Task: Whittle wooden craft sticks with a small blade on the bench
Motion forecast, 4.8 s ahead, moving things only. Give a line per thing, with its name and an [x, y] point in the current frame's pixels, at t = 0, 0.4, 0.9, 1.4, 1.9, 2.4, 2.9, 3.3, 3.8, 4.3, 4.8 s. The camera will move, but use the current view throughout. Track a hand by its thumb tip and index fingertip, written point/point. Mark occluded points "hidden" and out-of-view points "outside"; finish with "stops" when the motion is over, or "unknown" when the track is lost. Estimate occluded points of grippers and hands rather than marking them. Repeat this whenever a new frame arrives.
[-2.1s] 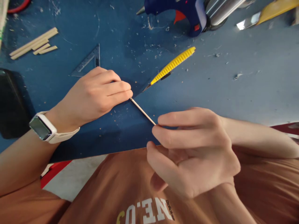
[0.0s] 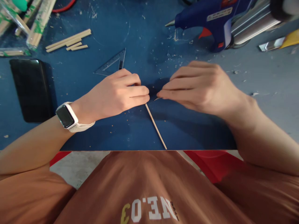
slim yellow craft knife: [180, 87] [182, 86] [179, 87] [179, 88] [179, 86] [177, 88] [180, 87] [182, 87] [174, 93] [181, 92] [177, 93]
right hand: [162, 93]/[157, 97] [165, 95]/[156, 95] [166, 93]/[159, 94] [162, 96]/[157, 96] [162, 96]/[154, 98] [160, 96]/[154, 98] [159, 98]/[155, 100] [160, 97]/[157, 99] [155, 99]/[156, 101] stops

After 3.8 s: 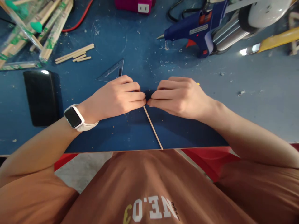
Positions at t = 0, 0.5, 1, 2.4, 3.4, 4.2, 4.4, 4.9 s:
slim yellow craft knife: [169, 95] [176, 93] [172, 95] [176, 93] [173, 95] [176, 94] [176, 94] [173, 96]
left hand: [144, 98]/[143, 101] [143, 99]/[141, 101] [142, 99]/[142, 102] [138, 99]/[147, 105] [141, 99]/[144, 103] [138, 100]/[148, 105] [139, 100]/[145, 103] [140, 100]/[145, 104]
right hand: [152, 101]/[154, 103] [154, 101]/[155, 102] [154, 101]/[156, 103] [163, 102]/[155, 100] [159, 101]/[156, 101] [160, 99]/[158, 99] [160, 99]/[157, 99] [155, 101]/[158, 102]

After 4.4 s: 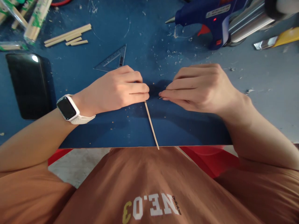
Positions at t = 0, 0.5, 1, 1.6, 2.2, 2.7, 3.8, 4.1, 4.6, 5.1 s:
slim yellow craft knife: [182, 89] [178, 91] [173, 93] [174, 92] stops
right hand: [164, 94]/[161, 94] [159, 96]/[162, 97] [159, 96]/[160, 99] [156, 96]/[155, 97] [152, 98]/[156, 99] [158, 97]/[159, 97] [155, 97]/[158, 98] [155, 98]/[162, 97] [155, 98]/[160, 98] [154, 103]/[154, 96]

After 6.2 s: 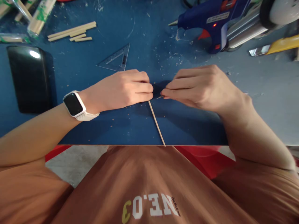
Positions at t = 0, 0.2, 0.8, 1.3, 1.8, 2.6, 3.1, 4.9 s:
long thin wooden stick: [155, 119] [155, 119] [151, 120] [151, 120] [150, 122] [153, 121] [149, 122] [148, 124]
slim yellow craft knife: [182, 88] [179, 91] [177, 93] [179, 92] [177, 95] [183, 94] [184, 95] hidden
right hand: [167, 95]/[163, 95] [162, 97]/[163, 97] [161, 97]/[162, 98] [162, 97]/[161, 98] [161, 98]/[161, 101] [163, 97]/[167, 99] [165, 99]/[168, 101] unknown

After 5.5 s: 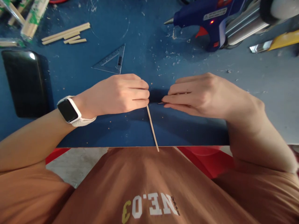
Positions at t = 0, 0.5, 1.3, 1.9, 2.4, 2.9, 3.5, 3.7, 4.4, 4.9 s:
long thin wooden stick: [151, 124] [148, 120] [151, 115] stops
slim yellow craft knife: [183, 97] [172, 94] [180, 73] [180, 76] [179, 77] [177, 81] [175, 84] [178, 83] [179, 81] [179, 80]
left hand: [141, 98]/[147, 105] [141, 93]/[147, 101] [136, 87]/[145, 93] [137, 86]/[145, 94] [139, 87]/[146, 96] [138, 87]/[145, 94] [139, 87]/[150, 96] [139, 87]/[149, 95] [140, 88]/[149, 93] [141, 88]/[146, 92]
right hand: [166, 105]/[166, 105] [158, 99]/[154, 99] [160, 89]/[153, 89] [155, 88]/[150, 90] [155, 88]/[151, 91] [153, 92]/[147, 93] [158, 92]/[149, 95] [158, 92]/[150, 95] [156, 93]/[153, 95] [157, 92]/[156, 92]

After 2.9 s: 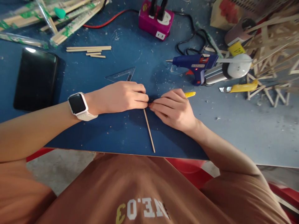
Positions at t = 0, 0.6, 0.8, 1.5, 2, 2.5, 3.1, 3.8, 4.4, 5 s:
slim yellow craft knife: [171, 101] [170, 102] [172, 102] [174, 102] [173, 101] [181, 99] [182, 97] [178, 101] [175, 103] [171, 103]
left hand: [141, 100]/[144, 107] [142, 100]/[148, 109] [141, 100]/[147, 107] [142, 101]/[147, 106] [143, 101]/[146, 105] [142, 101]/[148, 107] [142, 101]/[148, 108] [142, 100]/[148, 108] [142, 101]/[147, 107] [43, 83]/[57, 74]
right hand: [151, 106]/[146, 106] [155, 107]/[147, 107] [156, 107]/[149, 108] [155, 107]/[151, 109] [156, 106]/[154, 106] [166, 105]/[158, 105] [166, 102]/[161, 105] [164, 103]/[160, 105] [162, 104]/[160, 105] [161, 103]/[160, 104]

